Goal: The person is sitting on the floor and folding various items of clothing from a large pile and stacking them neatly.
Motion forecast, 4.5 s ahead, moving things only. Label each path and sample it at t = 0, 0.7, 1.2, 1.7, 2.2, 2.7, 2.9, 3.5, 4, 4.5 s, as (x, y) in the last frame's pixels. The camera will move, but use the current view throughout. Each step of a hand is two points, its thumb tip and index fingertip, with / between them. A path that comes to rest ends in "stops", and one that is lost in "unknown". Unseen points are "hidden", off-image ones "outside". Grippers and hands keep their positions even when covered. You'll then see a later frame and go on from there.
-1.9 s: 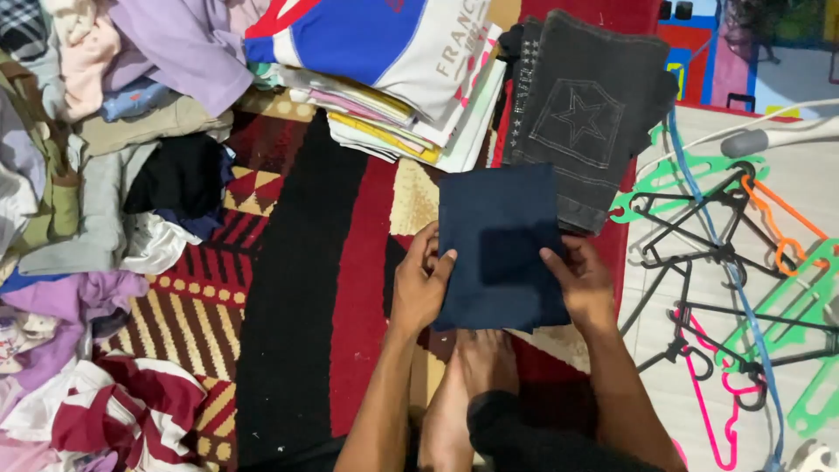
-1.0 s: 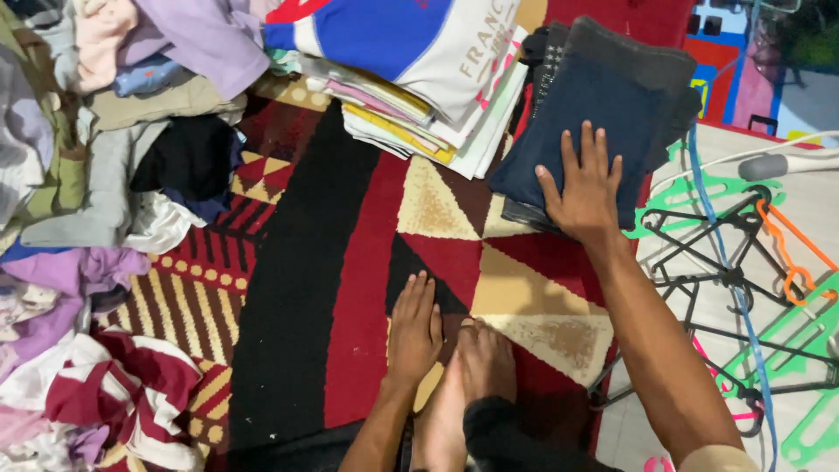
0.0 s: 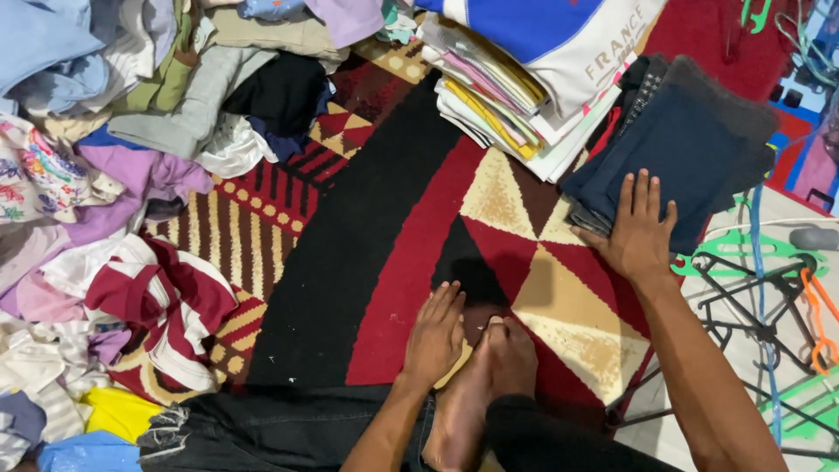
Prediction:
maroon and white striped shirt: (160, 308) (160, 308) (236, 286) (353, 310) (358, 306) (340, 307) (331, 296) (382, 283) (281, 237) (381, 261)
left hand: (460, 319)/(462, 295) (278, 301)/(269, 290) (313, 314)/(301, 295) (342, 313)/(342, 331) (340, 318)/(346, 319) (328, 315)/(339, 316) (340, 322)/(339, 282) (370, 305)/(360, 304) (127, 330)/(118, 321) (339, 319)/(343, 321)
right hand: (575, 230)/(633, 177) (409, 353)/(404, 346) (416, 320)/(410, 324) (409, 307)/(411, 294) (416, 300)/(417, 287) (414, 328)/(402, 304) (410, 298)/(408, 322) (441, 267)/(440, 287) (444, 143)/(409, 138) (475, 240)/(479, 256)

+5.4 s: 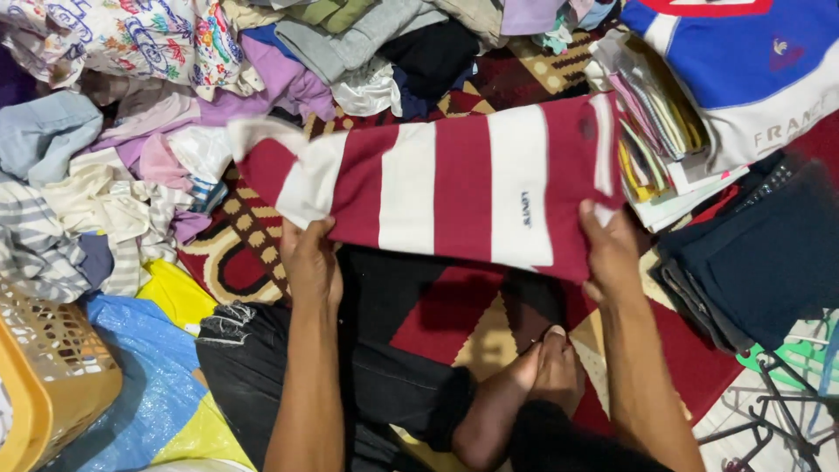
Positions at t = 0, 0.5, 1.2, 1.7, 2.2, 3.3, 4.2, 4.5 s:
maroon and white striped shirt: (439, 186) (462, 304) (427, 209) (429, 207) (441, 253) (436, 214) (424, 217) (420, 227)
left hand: (330, 226)/(311, 190) (333, 313)/(345, 306) (337, 214)/(324, 199) (338, 255)/(333, 256) (351, 282)/(337, 281) (309, 133)/(307, 131) (319, 264)/(310, 267) (341, 289)/(307, 274)
right hand: (587, 207)/(581, 202) (632, 363)/(604, 326) (545, 235)/(553, 227) (529, 274)/(537, 286) (549, 332)/(567, 339) (574, 115)/(567, 120) (539, 289)/(546, 294) (548, 291)/(561, 291)

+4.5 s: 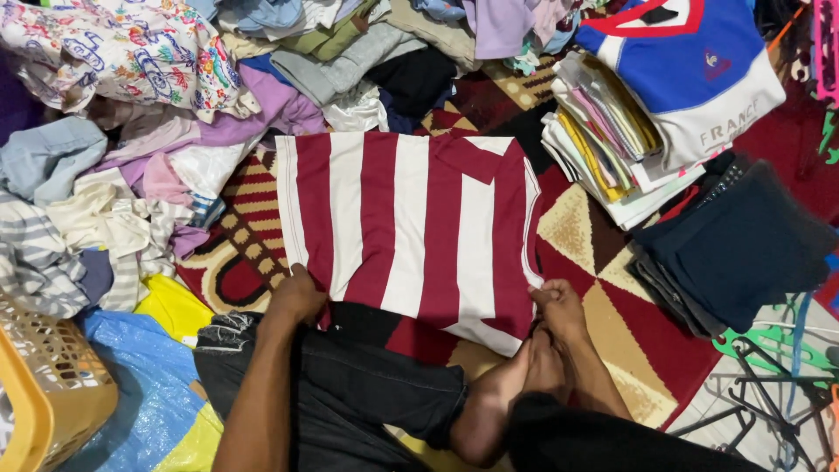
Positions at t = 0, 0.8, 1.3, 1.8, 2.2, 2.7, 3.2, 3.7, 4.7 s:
maroon and white striped shirt: (409, 233) (407, 218) (412, 209) (412, 208) (419, 210) (416, 210) (418, 208) (418, 211) (415, 217)
left hand: (334, 294)/(301, 281) (304, 265)/(295, 267) (334, 284)/(325, 287) (315, 265)/(324, 263) (330, 299)/(332, 292) (309, 266)/(315, 267) (313, 275)/(309, 276) (320, 275)/(316, 275) (306, 287)/(301, 279)
right hand: (532, 290)/(544, 289) (491, 346)/(495, 323) (526, 280)/(530, 276) (528, 285)/(534, 270) (547, 271)/(548, 268) (562, 267)/(563, 265) (567, 270)/(566, 265) (566, 273)/(565, 269) (560, 278)/(568, 278)

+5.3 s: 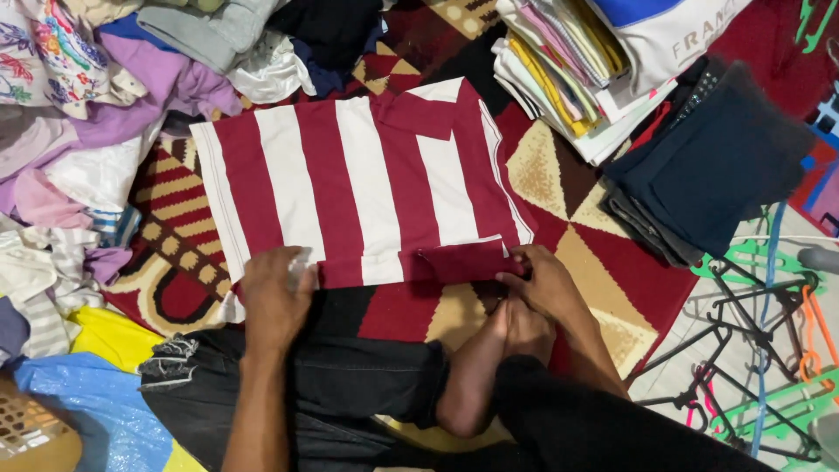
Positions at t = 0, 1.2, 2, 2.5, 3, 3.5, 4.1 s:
left hand: (311, 270)/(303, 250) (461, 222)/(461, 218) (281, 284)/(272, 267) (242, 239)/(235, 243) (231, 230)/(229, 247) (241, 246)/(237, 259) (233, 248)/(223, 259)
right hand: (502, 280)/(513, 256) (519, 264)/(529, 236) (538, 240)/(542, 236) (542, 229)/(547, 229) (548, 223)/(555, 224) (524, 236)/(533, 239) (514, 226)/(530, 222)

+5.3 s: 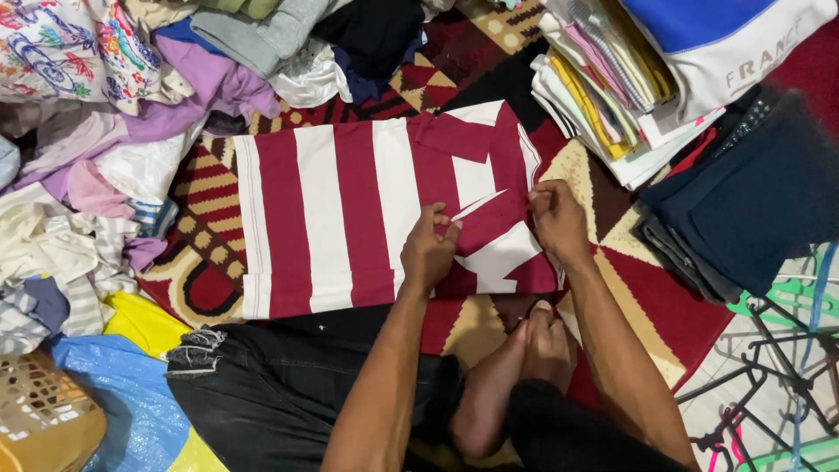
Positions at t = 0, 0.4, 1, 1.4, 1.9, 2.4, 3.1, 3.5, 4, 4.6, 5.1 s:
left hand: (457, 228)/(445, 211) (457, 229)/(447, 218) (452, 232)/(438, 213) (427, 282)/(438, 272) (296, 269)/(305, 258) (242, 269)/(240, 264) (300, 284)/(294, 296) (313, 274)/(323, 284) (315, 243)/(329, 292) (321, 241)/(339, 278) (442, 207)/(443, 197)
right hand: (533, 199)/(536, 192) (545, 224)/(553, 227) (558, 242)/(573, 244) (555, 277)/(563, 272) (549, 279)/(557, 277) (476, 268)/(478, 286) (481, 265)/(483, 273) (479, 267)/(483, 275) (490, 263)/(487, 267) (522, 242)/(512, 226) (528, 243)/(521, 225)

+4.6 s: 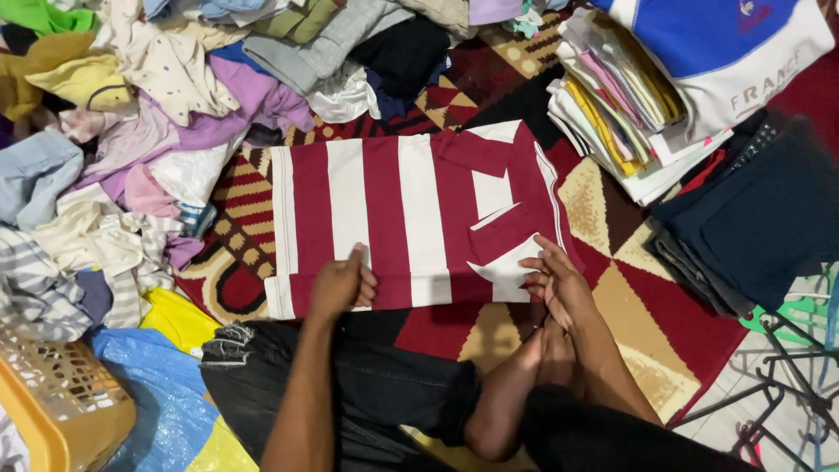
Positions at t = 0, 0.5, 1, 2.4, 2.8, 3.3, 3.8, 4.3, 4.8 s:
maroon and white striped shirt: (419, 220) (419, 229) (420, 228) (417, 232) (415, 241) (420, 249) (424, 249) stops
left hand: (358, 245)/(372, 281) (472, 216)/(471, 207) (507, 224)/(502, 210) (300, 195)/(296, 187) (289, 214)/(290, 206) (293, 227)/(297, 222) (295, 209)/(282, 202) (293, 209)/(287, 210) (402, 230)/(412, 237)
right hand: (548, 251)/(538, 237) (553, 252)/(546, 236) (549, 255)/(543, 238) (534, 202)/(542, 213) (555, 235)/(554, 240) (550, 235)/(546, 251) (544, 166)/(548, 173) (550, 162)/(554, 171) (540, 228)/(552, 234)

